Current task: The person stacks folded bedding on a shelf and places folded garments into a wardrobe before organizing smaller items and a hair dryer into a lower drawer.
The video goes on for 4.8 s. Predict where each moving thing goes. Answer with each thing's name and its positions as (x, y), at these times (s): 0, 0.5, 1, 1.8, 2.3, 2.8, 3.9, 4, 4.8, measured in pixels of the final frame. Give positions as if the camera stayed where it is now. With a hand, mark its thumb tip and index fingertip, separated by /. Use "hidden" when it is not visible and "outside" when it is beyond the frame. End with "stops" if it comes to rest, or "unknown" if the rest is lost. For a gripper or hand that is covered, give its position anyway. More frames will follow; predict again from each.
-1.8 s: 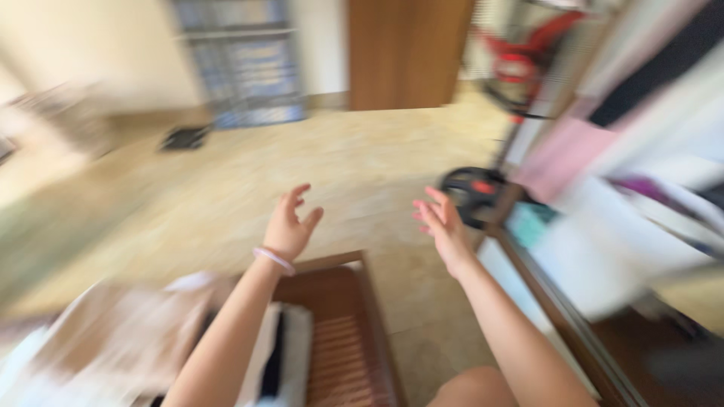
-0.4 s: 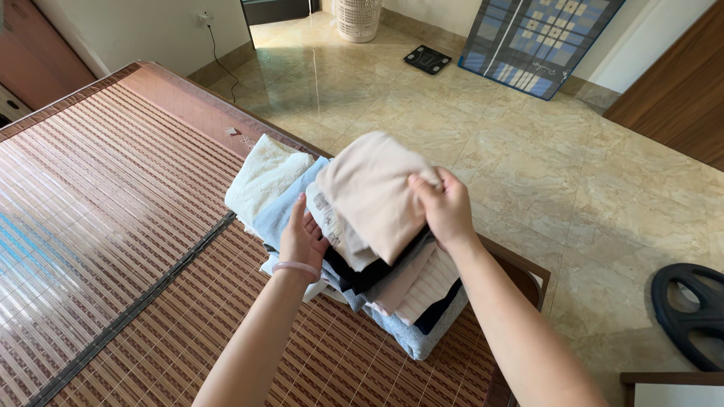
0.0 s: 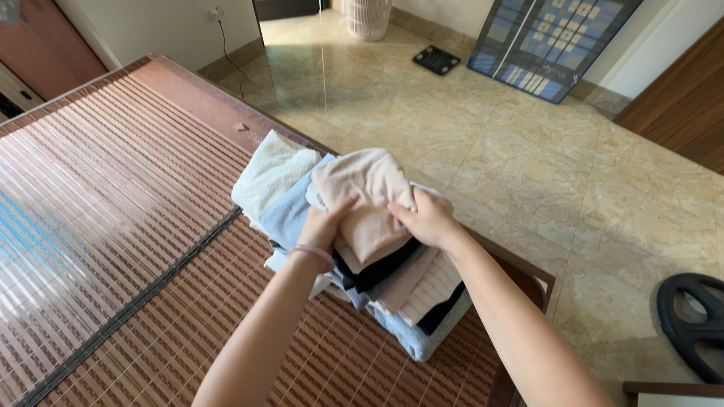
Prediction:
folded beige garment stack: (364, 201) (393, 185) (543, 179) outside outside hidden hidden hidden hidden
left hand: (351, 197)/(350, 197) (371, 189)/(359, 155) (504, 153)/(493, 120) outside outside unknown
right hand: (389, 208)/(399, 195) (436, 190)/(411, 166) (586, 156)/(542, 143) outside outside unknown

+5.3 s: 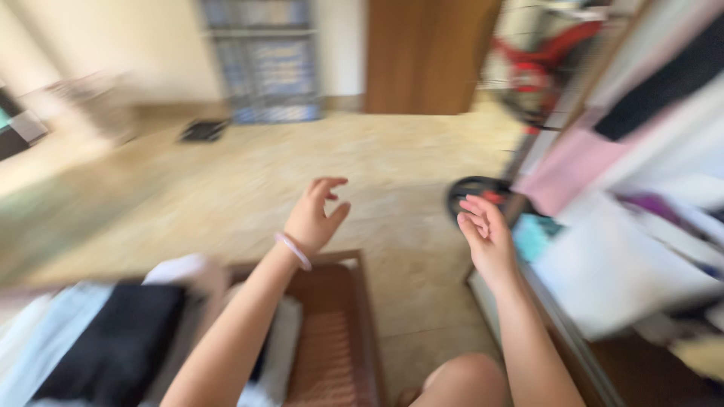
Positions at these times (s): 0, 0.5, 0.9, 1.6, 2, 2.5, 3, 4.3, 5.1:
folded black, gray and pink garment stack: (119, 345) (119, 345) (137, 324) (136, 281) (180, 291) (203, 280) (342, 230) outside outside
left hand: (349, 206)/(346, 181) (99, 326)/(68, 314) (145, 317)/(134, 327) (133, 279)/(140, 280) (165, 281)/(175, 302) (172, 282)/(198, 289) (287, 215)/(320, 213) outside outside
right hand: (462, 216)/(468, 199) (246, 280)/(248, 265) (193, 313)/(215, 301) (192, 267)/(206, 248) (210, 291)/(244, 280) (242, 271)/(231, 286) (389, 233)/(373, 226) outside outside

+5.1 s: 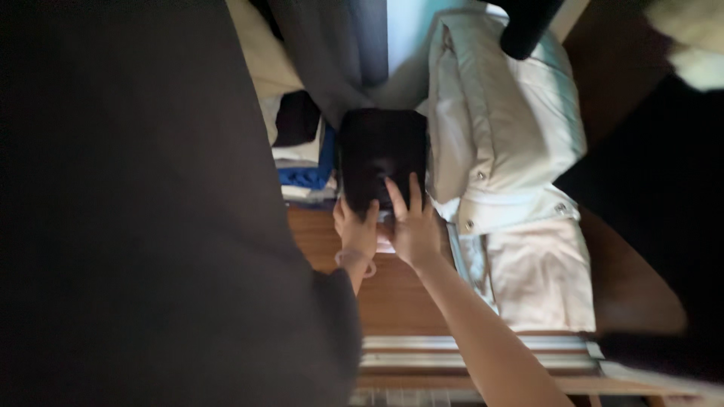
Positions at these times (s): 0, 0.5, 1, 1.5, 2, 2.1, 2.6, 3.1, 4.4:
folded black, gray and pink garment stack: (384, 164) (392, 162) (574, 58) stops
left hand: (378, 204)/(342, 190) (371, 221)/(363, 187) (398, 233)/(363, 189) outside/(70, 260) outside outside outside outside outside
right hand: (379, 228)/(387, 178) (373, 215)/(383, 170) (375, 237)/(409, 209) (99, 288)/(143, 236) outside outside outside outside outside

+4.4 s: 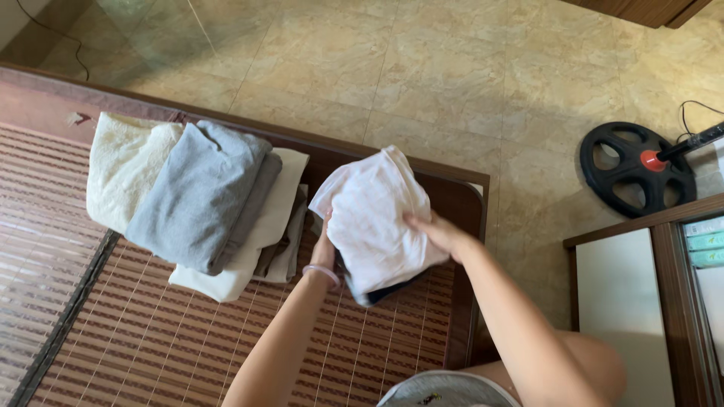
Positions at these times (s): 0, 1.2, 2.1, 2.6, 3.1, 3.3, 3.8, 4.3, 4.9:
folded striped white, navy and blue garment stack: (379, 224) outside outside outside outside outside outside stops
left hand: (329, 213)/(348, 221) (683, 272)/(654, 228) outside outside outside outside outside outside (124, 244)/(37, 243)
right hand: (404, 217)/(425, 205) outside outside outside outside outside outside outside (379, 302)/(404, 235)

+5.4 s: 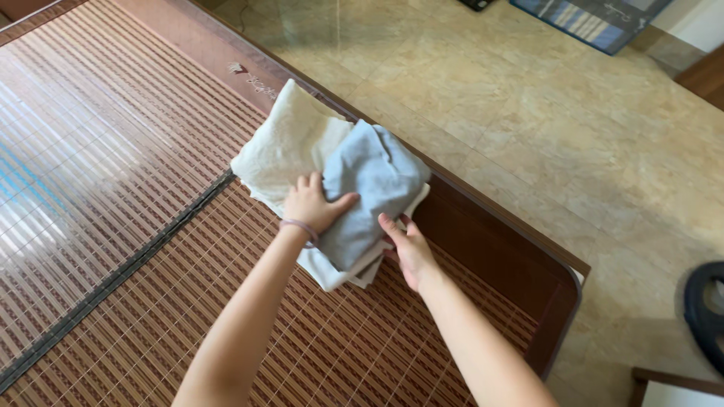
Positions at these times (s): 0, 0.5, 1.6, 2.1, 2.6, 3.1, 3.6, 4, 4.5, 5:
folded gray and cream garment stack: (371, 190) (382, 185) (427, 227) (593, 261) outside outside outside outside outside outside
left hand: (356, 199)/(316, 173) (343, 183)/(333, 171) (406, 203)/(378, 200) (559, 233)/(555, 226) outside outside outside outside outside outside
right hand: (384, 218)/(396, 213) (393, 215)/(392, 218) (452, 246)/(435, 239) (628, 299)/(588, 278) outside outside unknown

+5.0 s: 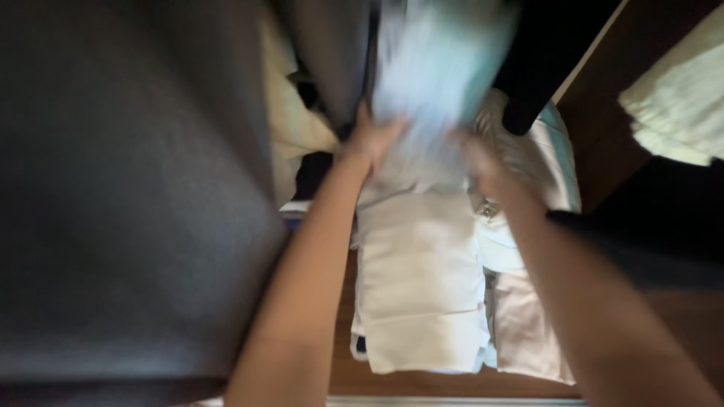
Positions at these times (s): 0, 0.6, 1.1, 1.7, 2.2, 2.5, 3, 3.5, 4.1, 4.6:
folded gray and cream garment stack: (430, 96) (399, 130) (316, 167) stops
left hand: (410, 106)/(375, 90) (391, 175)/(392, 135) (303, 255)/(295, 190) outside unknown
right hand: (447, 132)/(446, 132) (425, 180)/(429, 157) (383, 221)/(389, 186) outside outside outside outside outside outside outside/(395, 383)

